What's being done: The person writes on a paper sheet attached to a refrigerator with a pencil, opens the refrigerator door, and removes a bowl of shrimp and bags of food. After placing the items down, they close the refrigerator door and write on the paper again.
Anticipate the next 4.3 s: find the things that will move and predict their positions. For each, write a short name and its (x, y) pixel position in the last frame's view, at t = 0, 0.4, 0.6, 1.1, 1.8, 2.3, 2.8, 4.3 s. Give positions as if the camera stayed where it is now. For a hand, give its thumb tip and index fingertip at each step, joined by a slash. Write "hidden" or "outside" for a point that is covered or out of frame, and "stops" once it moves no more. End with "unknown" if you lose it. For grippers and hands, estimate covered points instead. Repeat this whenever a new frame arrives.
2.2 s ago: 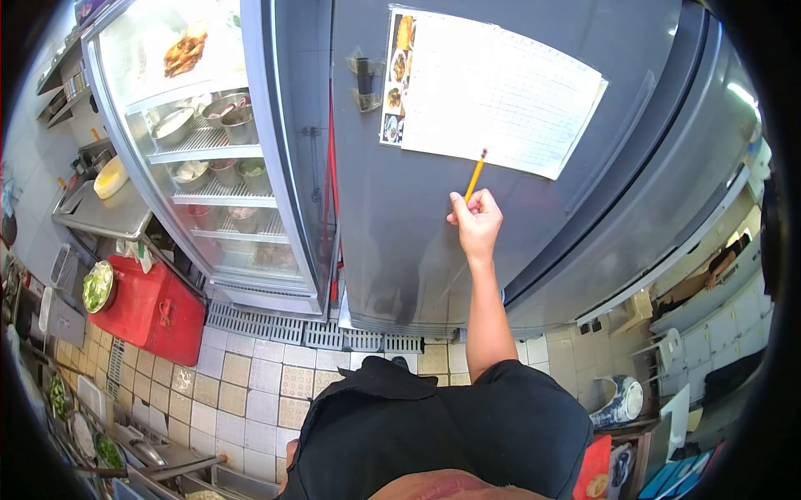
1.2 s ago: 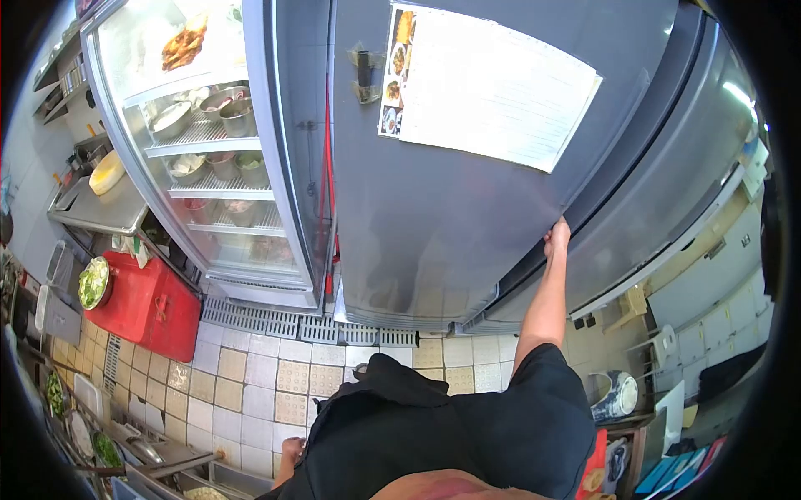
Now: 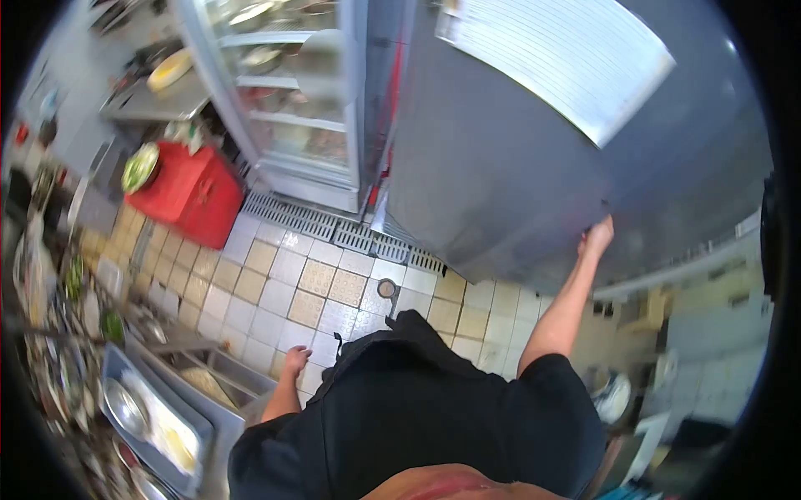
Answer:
yellow pencil: (606, 212) (572, 305) (555, 338) (532, 340) (455, 300) (416, 285) (440, 280) (438, 285)
grey refrigerator door: (513, 156) (488, 174) (333, 109) (276, 115) (371, 184) stops
metal bowl of shrimp: hidden hidden hidden hidden hidden (478, 173) (464, 208) (429, 267)
left hand: (311, 350)/(307, 347) (358, 285)/(358, 275) (341, 264)/(339, 255) (241, 213)/(242, 216) (390, 241)/(388, 240) (466, 170)/(468, 176) (451, 210)/(453, 209) (442, 158)/(440, 152)
right hand: (606, 211)/(598, 206) (562, 300)/(552, 303) (546, 331)/(536, 333) (521, 337)/(513, 340) (450, 297)/(444, 298) (411, 284)/(406, 285) (439, 276)/(431, 271) (428, 282)/(429, 284)

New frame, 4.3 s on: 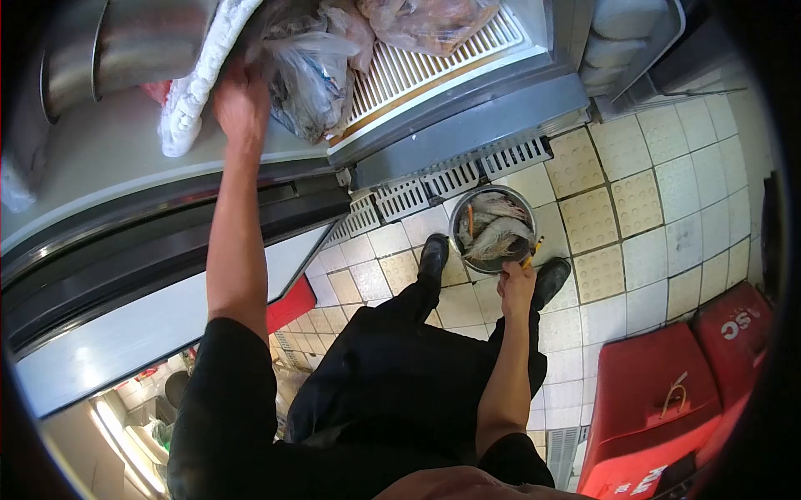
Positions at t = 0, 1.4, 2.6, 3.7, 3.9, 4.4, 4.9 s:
yellow pencil: (532, 255) (578, 275) (571, 259) (557, 248) stops
metal bowl of shrimp: (493, 229) (563, 233) (549, 222) (530, 215) (524, 214) (521, 215) (525, 211)
knotted clear bag of grey seafood: (307, 77) (485, 213) (475, 209) stops
clear bag of pink meat: (350, 35) (350, 35) (350, 35) (350, 35) (350, 35) (361, 46) (368, 63)
left hand: (256, 65)/(247, 59) (472, 226)/(469, 224) (262, 55)/(247, 45) (340, 29)/(308, 27) (351, 22)/(317, 19) (333, 11)/(318, 6) (328, 40)/(328, 40)
right hand: (508, 263)/(512, 267) (559, 269)/(560, 276) (550, 259)/(554, 259) (534, 252)/(537, 254) stops

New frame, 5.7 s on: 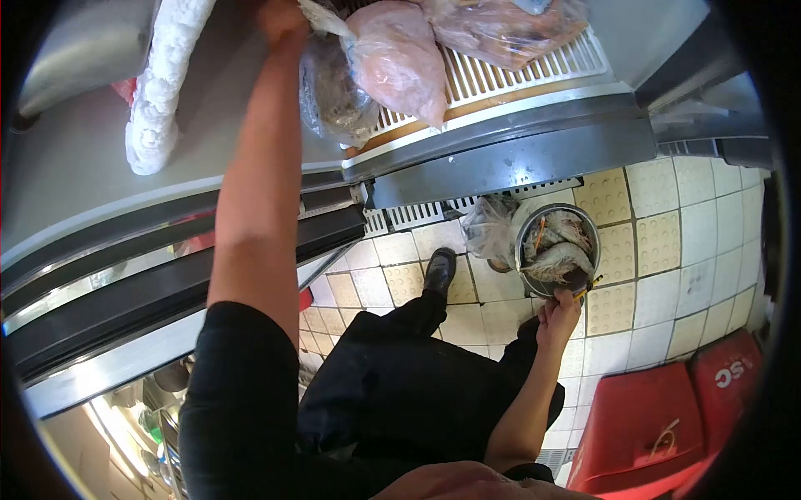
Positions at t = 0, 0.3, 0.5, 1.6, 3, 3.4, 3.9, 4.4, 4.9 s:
yellow pencil: (583, 290) (589, 287) (591, 288) (596, 291) (601, 290) (599, 283) (603, 279) (601, 289) (600, 291)
metal bowl of shrimp: (559, 250) (562, 249) (564, 249) (571, 249) (575, 248) (571, 245) (574, 241) (574, 249) (573, 252)
right hand: (560, 290)/(563, 294) (563, 288)/(565, 290) (565, 288)/(567, 290) (572, 291)/(575, 292) (577, 289)/(579, 291) (575, 284)/(578, 286) (578, 280)/(579, 285) (578, 290)/(579, 298) (577, 292)/(578, 299)

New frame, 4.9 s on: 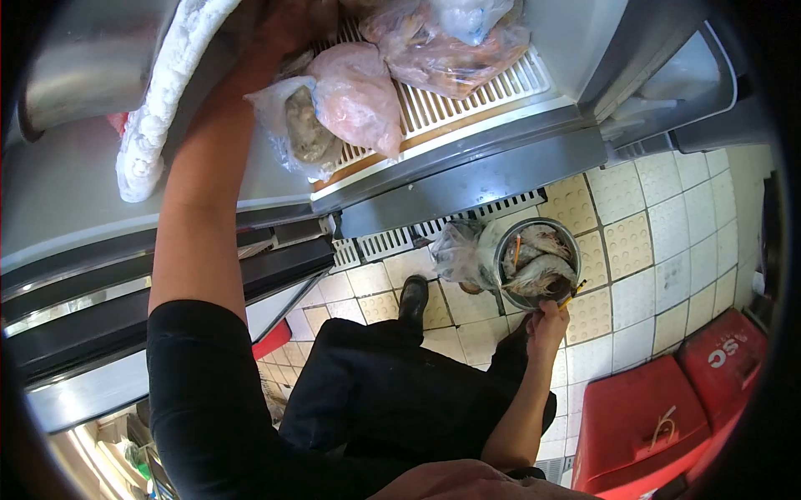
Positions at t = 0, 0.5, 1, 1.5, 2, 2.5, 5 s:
left hand: (330, 3)/outside (330, 2)/outside outside (320, 0)/outside outside (316, 10)/outside outside

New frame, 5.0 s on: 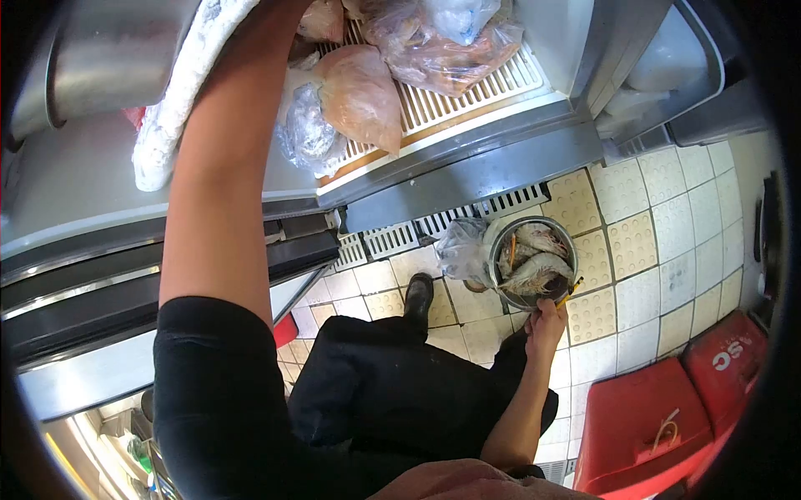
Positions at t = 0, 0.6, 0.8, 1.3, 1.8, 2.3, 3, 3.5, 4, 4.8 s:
yellow pencil: (566, 295) (557, 292) (561, 291) (585, 307) (580, 310) (580, 327) (551, 316) (546, 338) (540, 357) outside
grey refrigerator door: (138, 369) (138, 369) (138, 369) (138, 369) (138, 369) (138, 369) (138, 369) (138, 369) (138, 369) (86, 290)
metal bowl of shrimp: (533, 262) (522, 262) (528, 262) (562, 271) (557, 273) (567, 287) (491, 265) hidden hidden hidden
knotted clear bag of grey seafood: (464, 250) (464, 250) (464, 250) (481, 249) (480, 255) (453, 290) (304, 119) (313, 125) (283, 142) (283, 142)
left hand: outside (411, 158)/(415, 135) (447, 246)/(452, 236) (476, 280)/(476, 260) (478, 268)/(478, 262) (427, 312)/(430, 304) (223, 121)/(223, 113) (273, 128)/(264, 121) (286, 292)/(269, 247) (128, 364)/(131, 360)
right hand: (543, 301)/(545, 304) (535, 301)/(537, 303) (538, 297)/(541, 302) (561, 306)/(562, 309) (559, 310)/(558, 313) (558, 324)/(558, 327) (508, 327)/(515, 333) (372, 29)/(375, 29) (538, 350)/(532, 346) outside

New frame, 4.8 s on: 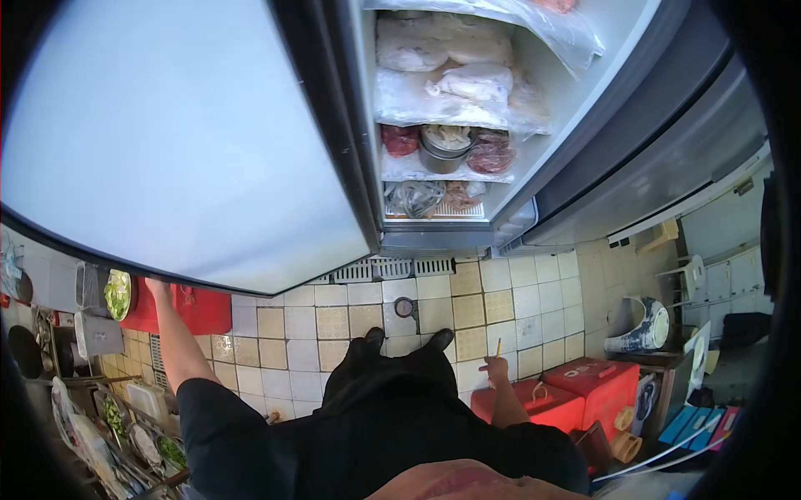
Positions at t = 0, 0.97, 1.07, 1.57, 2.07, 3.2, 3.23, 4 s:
yellow pencil: (498, 350) (512, 370) (518, 377) (523, 406) (530, 338) (647, 147) (643, 138) (579, 69)
grey refrigerator door: (206, 169) (200, 183) (197, 188) (414, 128) (492, 102) stops
left hand: (152, 260)/(156, 258) (237, 373)/(233, 362) (279, 397)/(273, 382) (315, 418)/(323, 411) (338, 372)/(342, 361) (349, 357)/(344, 358) (348, 364)/(344, 364) (327, 349)/(324, 348)
right hand: (487, 358)/(484, 362) (500, 379)/(498, 380) (507, 382)/(503, 383) (527, 399)/(507, 403) (507, 340)/(506, 340) (609, 119)/(619, 118) (602, 109)/(612, 107) (532, 30)/(544, 32)

